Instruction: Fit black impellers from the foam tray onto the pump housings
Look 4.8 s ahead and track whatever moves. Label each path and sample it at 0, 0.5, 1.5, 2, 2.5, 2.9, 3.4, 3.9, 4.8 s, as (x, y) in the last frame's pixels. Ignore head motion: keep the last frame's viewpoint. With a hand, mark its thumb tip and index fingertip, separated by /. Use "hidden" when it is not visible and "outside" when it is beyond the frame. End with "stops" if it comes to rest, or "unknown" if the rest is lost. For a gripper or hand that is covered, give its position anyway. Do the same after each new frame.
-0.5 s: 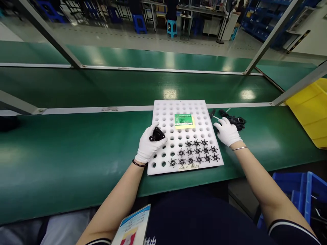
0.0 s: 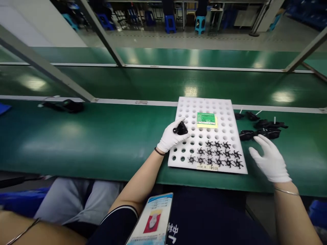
black pump housing: (180, 129) (185, 125) hidden (242, 158) (226, 156) (175, 137) (142, 102) (132, 49) (113, 95)
black pump motor with cable: hidden hidden hidden hidden hidden (148, 115) (131, 106) (135, 55) (120, 99)
left hand: (189, 136)/(185, 120) (187, 128)/(187, 112) (216, 155)/(221, 146) (216, 161)/(220, 154) (170, 119)/(169, 107) (162, 119)/(157, 109) (161, 113)/(150, 96) (148, 60)/(145, 63) (187, 155)/(184, 158)

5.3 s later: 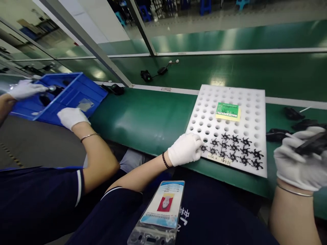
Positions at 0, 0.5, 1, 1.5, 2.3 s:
black pump housing: hidden (272, 140) (272, 141) (271, 145) (283, 150)
black impeller: (203, 148) (203, 148) (206, 150) (215, 153) (235, 161)
left hand: (199, 149)/(198, 149) (205, 155)/(201, 150) (202, 150)/(204, 148) (201, 150)/(204, 149) (245, 174)/(246, 155)

